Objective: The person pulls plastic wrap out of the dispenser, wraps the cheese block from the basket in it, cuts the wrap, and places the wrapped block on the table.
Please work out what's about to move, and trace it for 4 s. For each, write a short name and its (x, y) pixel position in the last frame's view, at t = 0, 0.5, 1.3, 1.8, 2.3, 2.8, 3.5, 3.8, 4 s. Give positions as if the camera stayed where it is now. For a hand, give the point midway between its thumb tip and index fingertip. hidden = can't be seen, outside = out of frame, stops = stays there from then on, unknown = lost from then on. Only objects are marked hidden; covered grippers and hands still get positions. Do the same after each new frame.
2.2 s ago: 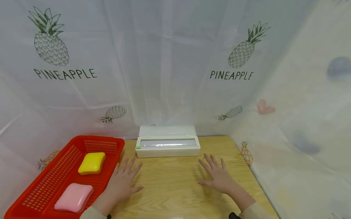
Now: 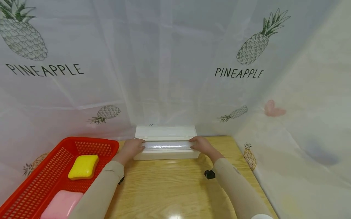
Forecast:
left hand: (144, 147) (143, 148) (141, 149) (140, 148) (139, 149) (139, 142) (140, 150) (142, 147) (149, 146)

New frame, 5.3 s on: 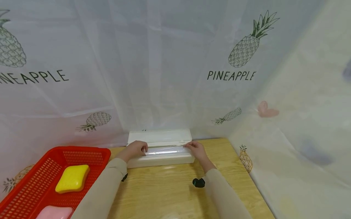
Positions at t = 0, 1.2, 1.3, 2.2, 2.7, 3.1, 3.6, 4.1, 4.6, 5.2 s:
clear plastic wrap: (163, 151) (160, 150) (160, 149) (160, 141) (158, 134) (159, 129) (159, 123) (160, 129) (159, 148) (160, 185)
left hand: (145, 156) (132, 150) (132, 149) (125, 135) (122, 124) (121, 111) (119, 99) (115, 113) (108, 152) outside
right hand: (187, 147) (187, 144) (188, 142) (190, 126) (193, 115) (197, 103) (201, 92) (207, 104) (218, 137) (216, 194)

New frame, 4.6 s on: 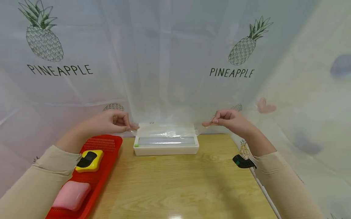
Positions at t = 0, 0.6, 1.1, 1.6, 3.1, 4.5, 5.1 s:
clear plastic wrap: (167, 133) (167, 164) (167, 176) (167, 181) stops
yellow cheese block: (90, 161) (90, 161) (90, 161) (90, 161) (90, 161) (92, 161) (92, 150)
left hand: (126, 131) (126, 190) outside outside (109, 176) (94, 162) (93, 152)
right hand: (216, 124) (214, 172) (207, 203) (204, 210) (166, 178) (136, 193) (143, 186)

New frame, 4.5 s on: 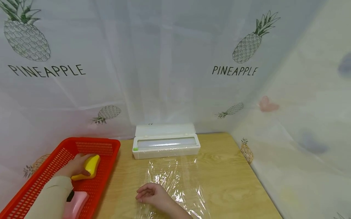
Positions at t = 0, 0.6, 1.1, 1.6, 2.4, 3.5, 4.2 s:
yellow cheese block: (88, 167) (87, 157) (124, 164) (155, 178) (169, 188) stops
left hand: (90, 167) (89, 158) (123, 167) (156, 182) (161, 193) (161, 196) outside
right hand: (138, 201) (145, 193) (152, 187) (163, 188) (178, 192) (178, 194) (203, 211)

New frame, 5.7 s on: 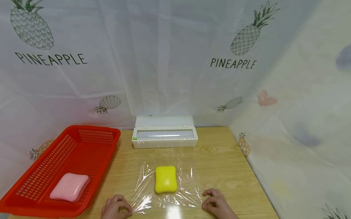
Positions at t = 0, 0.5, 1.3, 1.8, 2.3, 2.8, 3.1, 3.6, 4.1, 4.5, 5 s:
clear plastic wrap: (166, 173) (166, 170) (166, 168) stops
left hand: (130, 218) (130, 207) (131, 190) (131, 191) (131, 190) (133, 189) stops
right hand: (204, 212) (206, 201) (200, 199) (198, 205) (201, 193) (200, 187) stops

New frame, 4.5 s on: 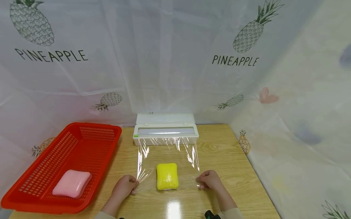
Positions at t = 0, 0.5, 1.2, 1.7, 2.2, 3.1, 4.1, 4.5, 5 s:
left hand: (137, 187) (137, 186) (138, 186) (137, 186) (136, 185) (136, 186) (163, 189) (165, 185) (164, 176)
right hand: (199, 183) (200, 183) (199, 182) (199, 181) (200, 179) (199, 182) (170, 189) (170, 182) (171, 180)

